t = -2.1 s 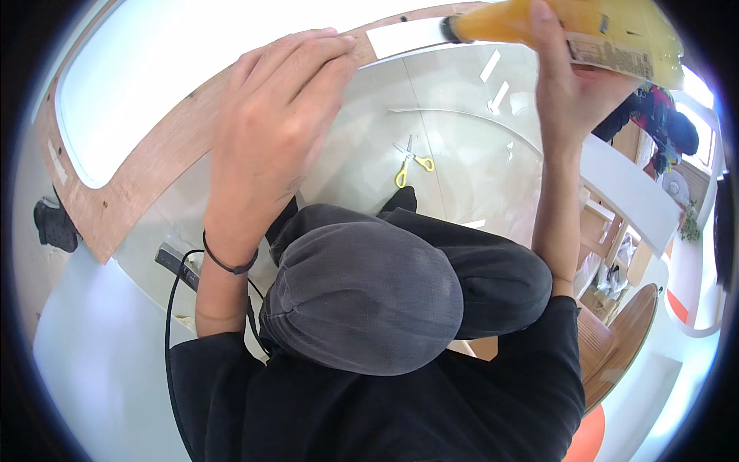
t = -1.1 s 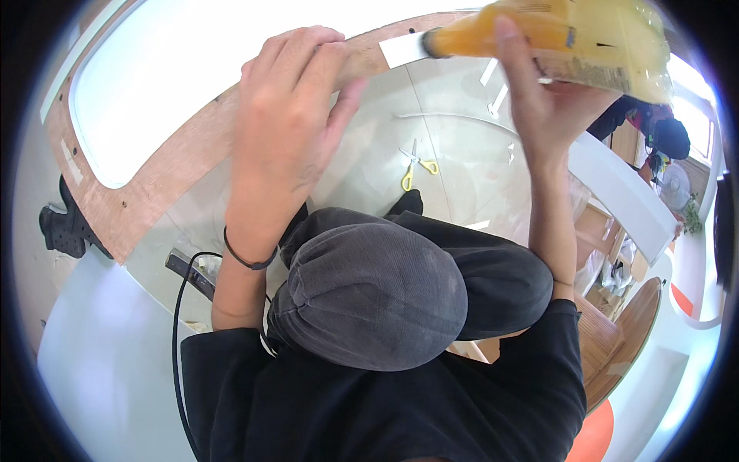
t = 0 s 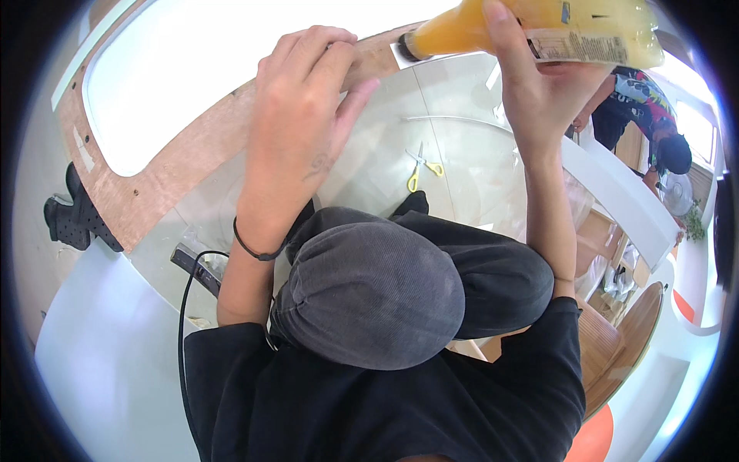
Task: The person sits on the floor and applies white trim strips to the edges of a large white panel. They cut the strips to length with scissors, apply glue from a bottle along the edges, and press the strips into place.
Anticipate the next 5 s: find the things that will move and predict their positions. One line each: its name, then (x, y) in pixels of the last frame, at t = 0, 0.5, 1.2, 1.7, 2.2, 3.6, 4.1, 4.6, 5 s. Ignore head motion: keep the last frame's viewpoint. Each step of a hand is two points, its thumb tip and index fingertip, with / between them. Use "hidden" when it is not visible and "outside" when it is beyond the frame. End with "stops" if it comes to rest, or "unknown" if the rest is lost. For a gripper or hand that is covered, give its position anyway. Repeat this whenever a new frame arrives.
plastic bottle of yellow glue: (543, 28) (530, 24) (535, 32) (535, 37) (541, 43) (563, 32) (571, 37) (564, 37) (564, 39)
left hand: (368, 85)/(358, 57) (375, 86)/(363, 58) (373, 85)/(362, 57) (371, 82)/(355, 66) (367, 85)/(352, 71) (367, 83)/(351, 72) (369, 84)/(355, 68) (371, 85)/(357, 70) (361, 88)/(346, 73)
right hand: (506, 15)/(553, 9) (540, 8)/outside (494, 22)/(554, 1) (479, 33)/(534, 11) (462, 37)/outside (573, 15)/(587, 14) (550, 24)/(613, 30) (529, 35)/(604, 33) (527, 43)/(579, 21)

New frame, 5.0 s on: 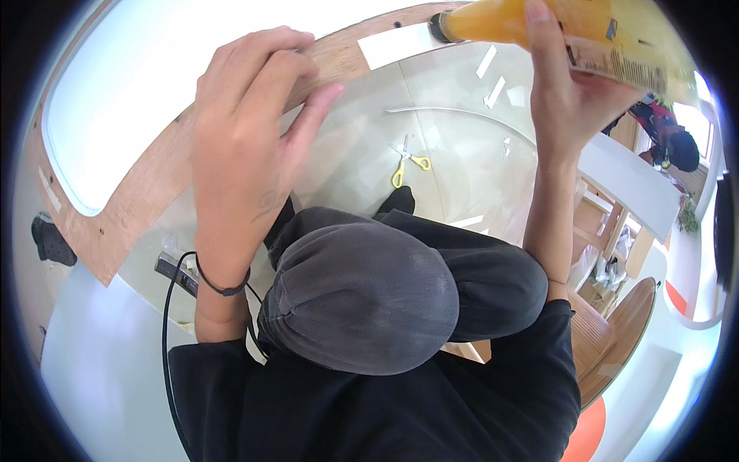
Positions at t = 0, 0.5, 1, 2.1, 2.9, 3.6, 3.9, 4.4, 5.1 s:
plastic bottle of yellow glue: (574, 35) (599, 40) (594, 47) (594, 40) (597, 49) (566, 48) (529, 29) (577, 35) (590, 27)
left hand: (325, 93)/(305, 78) (319, 94)/(299, 78) (310, 93)/(297, 72) (309, 94)/(295, 77) (309, 91)/(298, 73) (321, 91)/(299, 78) (323, 88)/(302, 75) (326, 90)/(301, 82) (294, 77)/(280, 72)
right hand: (527, 36)/(594, 16) (586, 31)/(626, 41) (572, 32)/(621, 39) (558, 16)/(608, 20) (583, 20)/(627, 34) (445, 36)/(495, 5) (403, 45)/(440, 4) (515, 22)/(556, 12) (576, 13)/(620, 26)

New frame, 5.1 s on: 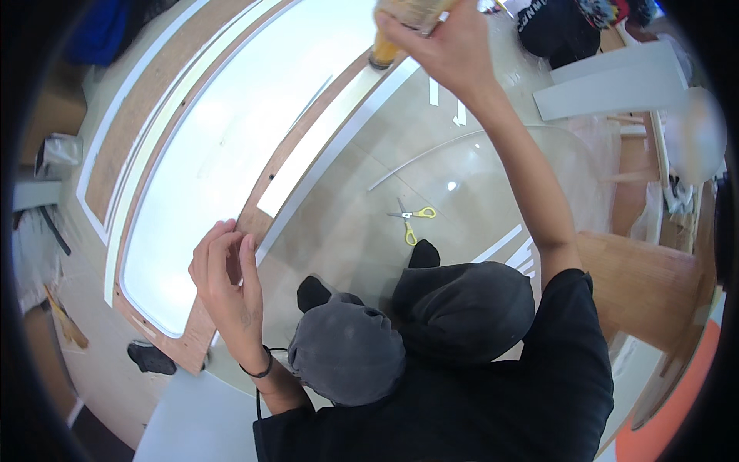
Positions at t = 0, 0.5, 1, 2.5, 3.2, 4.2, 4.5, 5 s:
plastic bottle of yellow glue: (409, 14) (494, 83) (487, 182) (483, 187) (464, 172) (475, 100) (471, 70) (443, 25)
short white trim strip: (321, 129) (321, 129) (331, 97) (389, 21) (403, 4) stops
short white trim strip: (304, 98) (304, 98) (304, 98) (304, 98) (304, 98) (291, 103) (317, 137) (307, 157)
left hand: (245, 240)/(237, 240) (270, 160)/(239, 160) (321, 138)/(302, 118) (370, 12)/(393, 4) (234, 162)/(217, 156) (241, 190)/(238, 181) (276, 205)/(269, 183) (280, 217)/(236, 190)
right hand: (385, 19)/outside (477, 84)/(514, 60) (480, 183)/(471, 166) (472, 188)/(470, 175) (476, 190)/(467, 152) (462, 108)/(467, 72) (459, 75)/(468, 47) (446, 4)/outside

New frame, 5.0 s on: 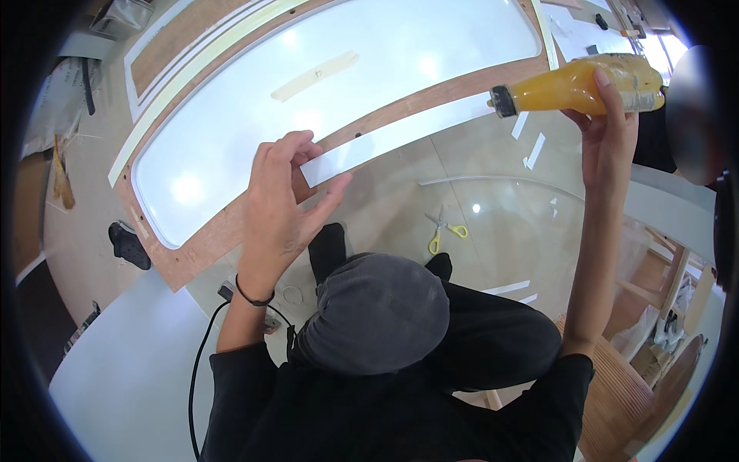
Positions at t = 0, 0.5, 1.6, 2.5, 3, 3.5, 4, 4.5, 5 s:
plastic bottle of yellow glue: (583, 88) (589, 80) (572, 78) (584, 74) (581, 69) (573, 75) (573, 89) (570, 74) (581, 80)
short white trim strip: (398, 132) (422, 123) (424, 121) (430, 118) (429, 118) (427, 120) (418, 123) (413, 125) (412, 124)
left hand: (342, 176)/(314, 129) (366, 168)/(368, 155) (380, 163)/(369, 157) (377, 161)/(365, 157) (377, 161)/(365, 155) (375, 163)/(364, 154) (353, 178)/(352, 164) (343, 183)/(341, 174) (334, 190)/(335, 172)
right hand: (601, 76)/(597, 62) (608, 68)/(603, 59) (551, 61)/(599, 50) (556, 62)/(612, 48) (558, 51)/(613, 37) (545, 68)/(599, 49) (548, 80)/(592, 66) (551, 59)/(601, 49) (559, 55)/(620, 43)

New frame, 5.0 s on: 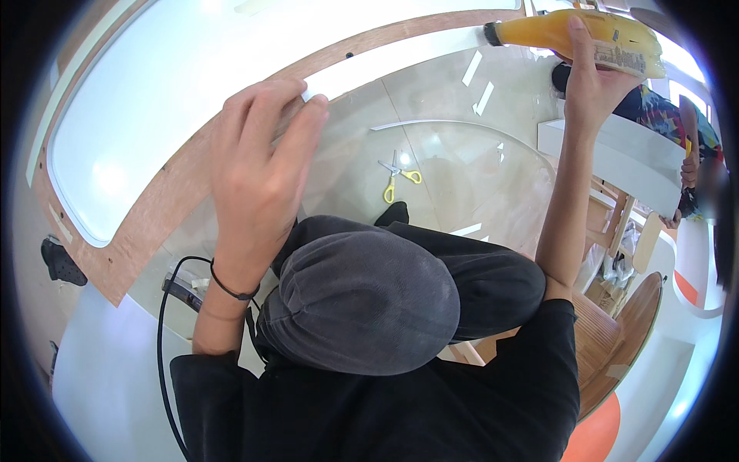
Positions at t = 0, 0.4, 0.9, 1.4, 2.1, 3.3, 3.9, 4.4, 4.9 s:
plastic bottle of yellow glue: (577, 39) (569, 43) (534, 38) (544, 41) (561, 45) (545, 39) (522, 23) (524, 23) (497, 37)
left hand: (307, 128)/(315, 103) (306, 127)/(308, 109) (307, 130)/(309, 110) (306, 130)/(307, 112) (302, 133)/(305, 116) (304, 128)/(305, 113) (311, 127)/(294, 112) (313, 125)/(295, 107) (299, 132)/(269, 107)
right hand: (564, 15)/(617, 21) (556, 24)/(602, 25) (552, 19)/(555, 9) (525, 25)/(579, 17) (536, 27)/(595, 19) (493, 27)/(552, 5) (535, 5)/outside (528, 1)/outside (456, 34)/outside

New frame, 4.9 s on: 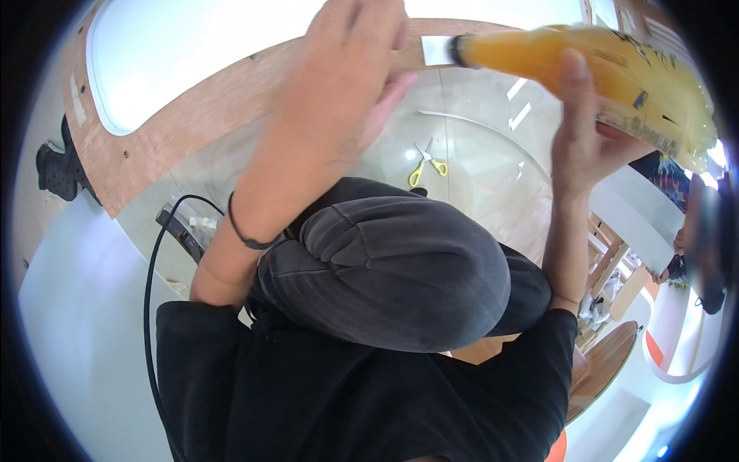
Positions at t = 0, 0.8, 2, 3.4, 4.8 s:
plastic bottle of yellow glue: (595, 76) (618, 92) (573, 46) (607, 79) (597, 59)
left hand: (400, 82)/(392, 46) (385, 78)/(377, 41) (399, 67)/(394, 25) (398, 77)/(391, 26) (395, 74)/(377, 37)
right hand: (569, 60)/(630, 61) (595, 66)/(638, 72) (583, 30)/(604, 23) (561, 60)/(602, 49) (497, 49)/(558, 7)

